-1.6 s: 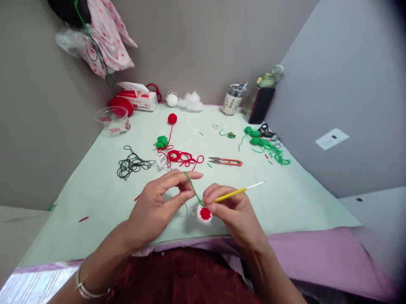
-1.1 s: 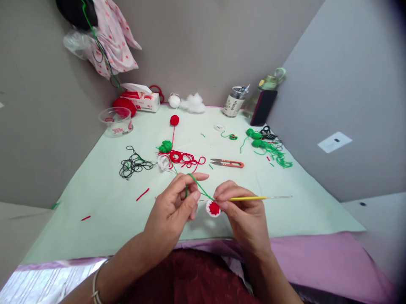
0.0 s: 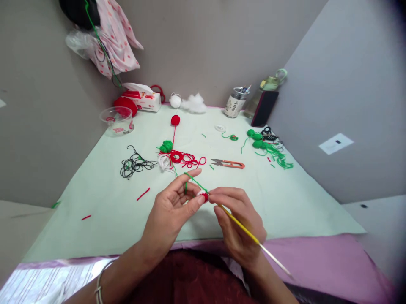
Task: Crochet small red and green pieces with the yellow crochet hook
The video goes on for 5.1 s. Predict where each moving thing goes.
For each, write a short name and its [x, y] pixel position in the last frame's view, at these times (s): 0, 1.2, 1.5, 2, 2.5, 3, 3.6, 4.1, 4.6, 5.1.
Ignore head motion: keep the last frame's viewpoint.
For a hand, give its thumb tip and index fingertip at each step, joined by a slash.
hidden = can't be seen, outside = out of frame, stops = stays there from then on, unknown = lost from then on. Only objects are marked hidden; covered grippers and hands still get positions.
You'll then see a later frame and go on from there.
yellow crochet hook: [241, 225] [247, 208] [244, 202] [244, 189] [245, 192] [257, 198] [248, 195] [255, 196] [258, 212] [257, 216]
red, white and green crochet piece: [203, 196] [199, 199] [207, 204] [196, 205] [208, 204] [205, 205] [209, 208] [213, 210] [203, 204] [206, 200]
left hand: [209, 193]/[202, 172] [206, 190]/[208, 181] [212, 197]/[210, 180] [205, 198]/[213, 183] [211, 201]/[211, 181] [208, 199]/[210, 184] [196, 180]/[217, 180] [219, 205]/[223, 189] [201, 195]/[208, 188] [203, 195]/[202, 189]
right hand: [214, 206]/[205, 197] [219, 198]/[211, 191] [219, 195]/[210, 195] [234, 186]/[225, 191] [228, 190]/[221, 191] [237, 197]/[225, 198] [234, 194]/[222, 199] [241, 196]/[229, 201] [233, 206]/[220, 207] [228, 204]/[214, 203]

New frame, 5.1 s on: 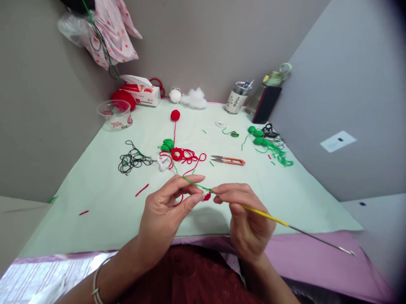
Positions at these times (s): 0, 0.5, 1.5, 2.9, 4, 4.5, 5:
yellow crochet hook: [260, 214] [257, 212] [227, 226] [256, 193] [259, 214] [244, 233] [254, 199]
left hand: [204, 191]/[203, 185] [208, 193]/[204, 173] [210, 189]/[208, 169] [209, 195]/[206, 171] [207, 195]/[205, 175] [208, 194]/[203, 174] [210, 193]/[208, 175]
right hand: [230, 201]/[216, 199] [229, 198]/[214, 197] [212, 197]/[203, 191] [236, 192]/[223, 194] [229, 206]/[217, 204] [214, 211]/[203, 203] [230, 193]/[218, 193]

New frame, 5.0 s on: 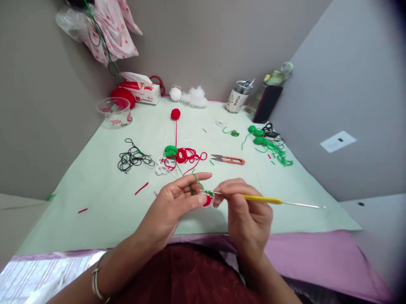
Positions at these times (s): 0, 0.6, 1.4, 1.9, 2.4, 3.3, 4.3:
yellow crochet hook: [255, 198] [246, 191] [254, 201] [219, 243] [241, 197] [243, 182] [244, 196]
right hand: [231, 193]/[219, 193] [226, 186]/[216, 186] [231, 196]/[218, 194] [207, 211]/[196, 199] [214, 192]/[203, 190] [230, 180]/[217, 187] [216, 191]/[205, 189]

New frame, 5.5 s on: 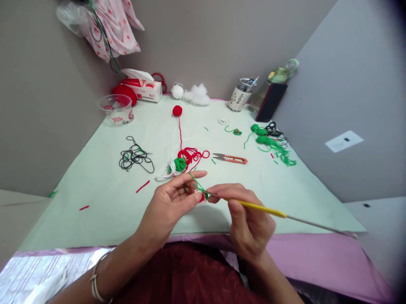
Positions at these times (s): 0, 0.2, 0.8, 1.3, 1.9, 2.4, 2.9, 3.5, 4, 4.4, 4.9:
yellow crochet hook: [256, 207] [251, 219] [246, 197] [246, 193] [250, 190] [254, 194] [238, 221] [246, 190] [252, 187] [236, 235] [244, 199]
red, white and green crochet piece: [202, 197] [202, 195] [208, 199] [207, 200] [206, 213] [208, 203] [206, 203] [208, 199] [205, 200] [202, 196] [206, 197]
left hand: [207, 192]/[205, 173] [209, 193]/[205, 172] [212, 194]/[210, 175] [211, 191]/[209, 170] [212, 190]/[217, 181] [205, 189]/[212, 178] [209, 192]/[209, 174] [212, 197]/[211, 176] [209, 193]/[209, 177] [206, 192]/[203, 172] [210, 191]/[207, 170]
right hand: [229, 199]/[215, 196] [218, 205]/[205, 199] [223, 189]/[211, 189] [226, 191]/[215, 191] [231, 195]/[218, 200] [232, 193]/[219, 195] [214, 200]/[206, 192] [226, 186]/[216, 187] [236, 187]/[222, 190] [210, 210]/[200, 199] [221, 189]/[210, 189]

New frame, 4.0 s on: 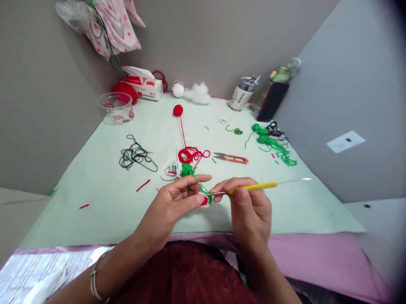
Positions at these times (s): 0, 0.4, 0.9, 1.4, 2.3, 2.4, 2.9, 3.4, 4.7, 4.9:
yellow crochet hook: [254, 187] [238, 236] [246, 200] [247, 190] [254, 189] [252, 186] [250, 197] [223, 219] [205, 214] [204, 212]
red, white and green crochet piece: [206, 200] [203, 196] [207, 197] [201, 195] [204, 197] [205, 196] [201, 195] [194, 201] [181, 189] [180, 189]
left hand: [210, 193]/[210, 177] [207, 192]/[203, 171] [211, 191]/[208, 170] [206, 185]/[206, 172] [206, 190]/[207, 176] [206, 192]/[206, 173] [206, 191]/[201, 169] [197, 186]/[197, 171] [184, 174]/[181, 164] [185, 172]/[181, 163]
right hand: [237, 187]/[224, 190] [211, 210]/[201, 199] [222, 189]/[211, 188] [229, 185]/[217, 185] [237, 188]/[223, 188] [237, 184]/[223, 186] [226, 192]/[214, 192] [211, 190]/[199, 180] [235, 161]/[228, 161] [235, 162]/[227, 162]

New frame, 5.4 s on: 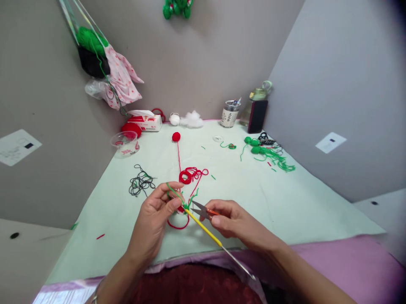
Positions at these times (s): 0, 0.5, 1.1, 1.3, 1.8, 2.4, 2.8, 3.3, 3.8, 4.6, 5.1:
yellow crochet hook: [204, 228] [209, 232] [211, 222] [220, 220] [231, 204] [230, 201] [230, 196] [235, 201] [230, 207] [226, 233] [229, 205]
red, white and green crochet piece: [182, 208] [187, 210] [188, 208] [195, 211] [200, 211] [199, 209] [199, 210] [197, 210] [197, 208] [195, 210] [198, 209]
orange thread snips: [209, 213] [207, 213] [223, 185] stops
left hand: [184, 193]/[182, 186] [188, 197]/[186, 189] [192, 193]/[190, 190] [199, 197]/[195, 191] [203, 207]/[196, 184] [198, 204]/[195, 184] [199, 205]/[196, 187] [197, 204]/[196, 188] [199, 204]/[197, 189] [198, 205]/[194, 187] [200, 204]/[197, 187]
right hand: [207, 217]/[206, 223] [203, 210]/[197, 227] [210, 201]/[212, 177] [204, 217]/[195, 201] [206, 206]/[204, 207] [209, 200]/[199, 201] [215, 198]/[207, 200] [214, 200]/[206, 205] [208, 203]/[200, 201] [204, 218]/[191, 211] [207, 204]/[196, 203]

